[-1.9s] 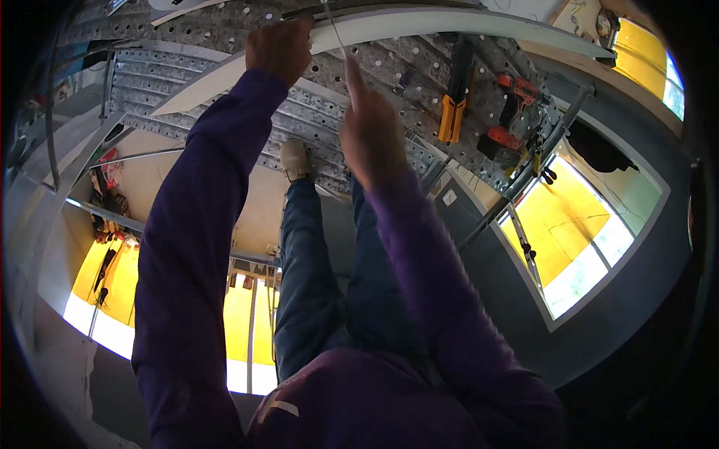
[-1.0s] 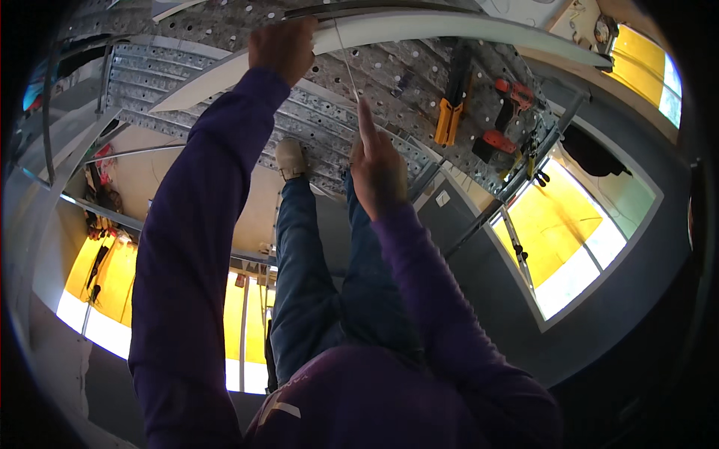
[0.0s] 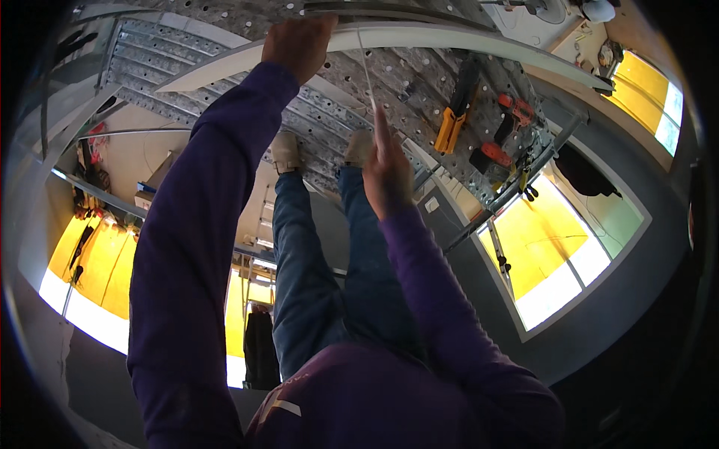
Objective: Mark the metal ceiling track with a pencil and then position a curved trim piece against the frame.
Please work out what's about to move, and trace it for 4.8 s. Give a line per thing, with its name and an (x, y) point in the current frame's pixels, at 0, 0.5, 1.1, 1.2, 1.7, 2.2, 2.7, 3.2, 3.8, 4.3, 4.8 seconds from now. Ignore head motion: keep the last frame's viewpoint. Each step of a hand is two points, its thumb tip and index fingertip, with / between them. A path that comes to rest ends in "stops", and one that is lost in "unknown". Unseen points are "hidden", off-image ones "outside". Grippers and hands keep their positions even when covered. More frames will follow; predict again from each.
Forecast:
long white drywall strip: (371, 36) (353, 45) (347, 46) (355, 42) (349, 50) (341, 52) (338, 55) (349, 53) (365, 54) stops
small white-handled hand saw: (371, 92) (337, 73) (327, 85) (327, 48) (325, 67) (330, 111) (319, 72) (335, 129) (349, 95) (351, 105) (346, 79)
left hand: (318, 36)/(324, 29) (290, 56)/(303, 29) (278, 63)/(304, 43) (282, 60)/(318, 38) (286, 59)/(290, 47) (279, 65)/(284, 49) (279, 60)/(284, 53) (279, 63)/(288, 42) (286, 66)/(314, 41) (287, 64)/(324, 42) (294, 64)/(301, 46)
right hand: (377, 146)/(383, 108) (350, 133)/(353, 91) (341, 148)/(342, 101) (338, 115)/(342, 66) (333, 128)/(338, 76) (341, 175)/(348, 123) (331, 134)/(337, 85) (347, 189)/(352, 141) (360, 156)/(366, 108) (360, 166)/(369, 120) (352, 143)/(362, 91)

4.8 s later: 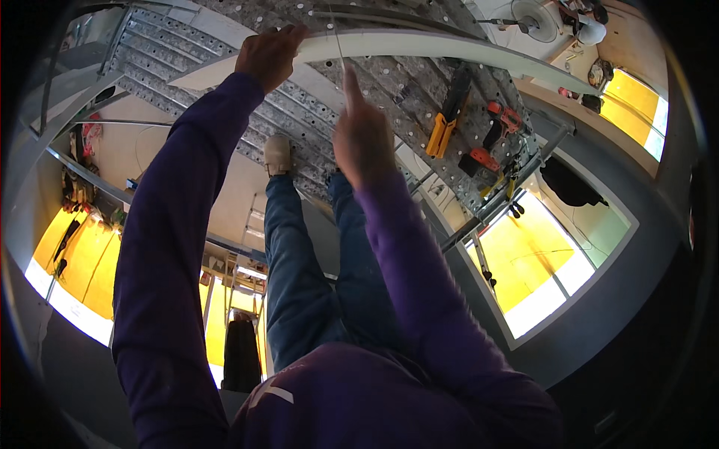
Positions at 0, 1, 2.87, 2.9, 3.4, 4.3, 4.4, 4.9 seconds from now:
long white drywall strip: (362, 44) (356, 42) (376, 44) (375, 45) (374, 39) (375, 38) (368, 43) (379, 36)
small white-handled hand saw: (342, 58) (336, 71) (367, 72) (368, 76) (371, 79) (363, 47) (366, 85) (367, 47)
left hand: (293, 49)/(301, 32) (284, 52)/(294, 31) (336, 47)/(338, 32) (333, 50)/(333, 35) (332, 44)/(333, 26) (329, 40)/(332, 27) (328, 44)/(329, 33) (332, 39)/(335, 22)
right hand: (344, 119)/(355, 69) (343, 134)/(352, 83) (368, 128)/(380, 81) (368, 135)/(380, 89) (373, 137)/(386, 89) (368, 100)/(376, 54) (371, 133)/(379, 84) (374, 105)/(382, 59)

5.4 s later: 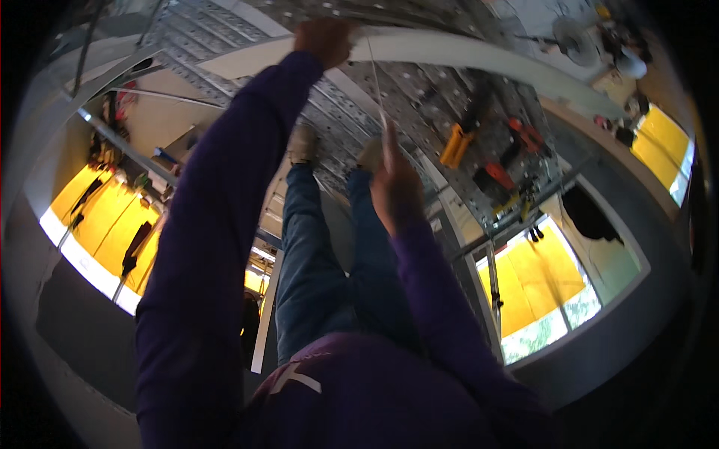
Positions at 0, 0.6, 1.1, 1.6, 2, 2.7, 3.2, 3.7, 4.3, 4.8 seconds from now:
long white drywall strip: (391, 44) (459, 49) (378, 17) (421, 19) (477, 32) (510, 42) (477, 27) (486, 16) (486, 28) (463, 27)
small white-handled hand saw: (381, 106) (503, 62) (395, 29) (446, 77) (511, 122) (529, 172) (501, 107) (464, 71) (452, 166) (486, 184)
left hand: (346, 47)/(352, 29) (357, 38)/(365, 22) (301, 23)/(303, 7) (313, 11)/outside (342, 14)/outside (480, 37)/(482, 6) (468, 26)/outside (474, 10)/(488, 0) (446, 13)/(458, 3) outside
right hand: (384, 160)/(393, 122) (498, 83)/(512, 70) (394, 60)/(400, 49) (442, 99)/(451, 85) (511, 157)/(512, 140) (528, 192)/(526, 182) (498, 130)/(487, 120) (440, 80)/(458, 88) (452, 180)/(461, 177) (484, 202)/(494, 197)

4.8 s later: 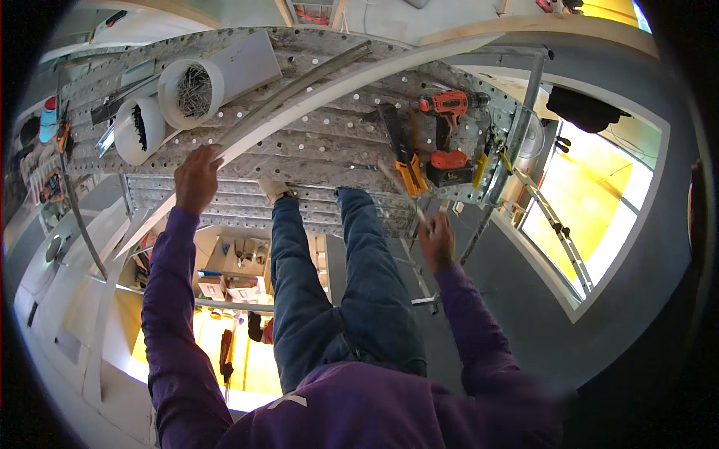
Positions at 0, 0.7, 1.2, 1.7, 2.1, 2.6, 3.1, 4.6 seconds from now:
long white drywall strip: (279, 119) (317, 101) (338, 81) (351, 78) (344, 82) (316, 83) (315, 89) (239, 155)
small white-handled hand saw: (417, 209) (438, 47) (465, 68) (457, 75) (456, 81) (445, 70) (440, 51) (484, 214)
left hand: (219, 161)/(219, 148) (239, 152)/(236, 133) (414, 65)/(413, 52) (421, 59)/(429, 40) (419, 60)/(426, 41) (401, 59)/(396, 47) (407, 63)/(400, 48) (369, 88)/(359, 78)
right hand: (422, 226)/(431, 215) (426, 66)/(443, 50) (468, 100)/(473, 79) (463, 123)/(467, 86) (463, 132)/(469, 92) (452, 121)/(456, 79) (451, 102)/(453, 65) (489, 245)/(493, 219)

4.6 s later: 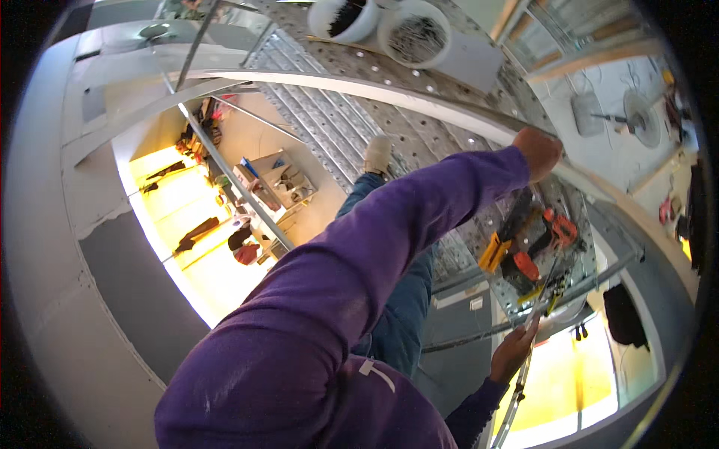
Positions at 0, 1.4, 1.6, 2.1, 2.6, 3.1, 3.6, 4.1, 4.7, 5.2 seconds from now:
long white drywall strip: (421, 107) (424, 121) (430, 123) (420, 126) (425, 105) (425, 88) (388, 63) (403, 97) (453, 84) (402, 49)
small white-handled hand saw: (537, 305) (578, 239) (602, 247) (557, 171) (507, 116) (500, 148) (461, 134) (443, 115) (471, 107) (412, 90)
left hand: (545, 161)/(545, 149) (364, 100)/(362, 90) (424, 126)/(422, 121) (468, 149)/(471, 148) (475, 114)/(476, 110) (476, 93)/(477, 92) (352, 57)/(343, 32) (271, 102)/(288, 79) (277, 81)/(277, 75) (259, 43)/(266, 38)
right hand: (524, 329)/(537, 314) (562, 264)/(580, 239) (581, 276)/(601, 256) (544, 210)/(562, 181) (492, 144)/(508, 127) (488, 183)/(505, 168) (442, 169)/(466, 157) (412, 131)/(426, 144) (434, 94)/(447, 111) (444, 60)/(451, 78)

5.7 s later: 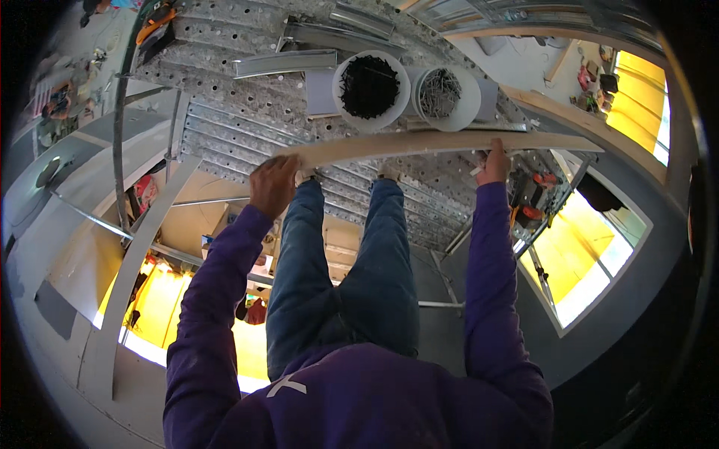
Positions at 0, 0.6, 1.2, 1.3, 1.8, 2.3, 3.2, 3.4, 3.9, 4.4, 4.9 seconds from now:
long white drywall strip: (438, 141) (432, 133) (410, 141) (406, 144) (410, 143) (411, 143) (400, 144) (406, 148) (400, 146) (386, 146) (391, 148)
small white-handled hand saw: (476, 171) (481, 145) (270, 189) (263, 189) (265, 186) (266, 190) (269, 203) (278, 172) (276, 187) (283, 221) (282, 208)
left hand: (293, 166)/(297, 160) (277, 157)/(274, 151) (257, 166)/(254, 154) (254, 167)/(252, 157) (263, 163)/(262, 160) (261, 160)/(260, 161) (251, 165)/(252, 162) (267, 164)/(263, 162) (259, 163)/(258, 160) stops
right hand: (494, 135)/(490, 138) (457, 152)/(451, 155) (281, 230)/(279, 194) (274, 238)/(273, 201) (269, 239)/(274, 203) (273, 241)/(279, 207) (274, 246)/(282, 216) (274, 216)/(284, 184) (279, 224)/(284, 196) (288, 257)/(293, 227) (285, 247)/(293, 217)

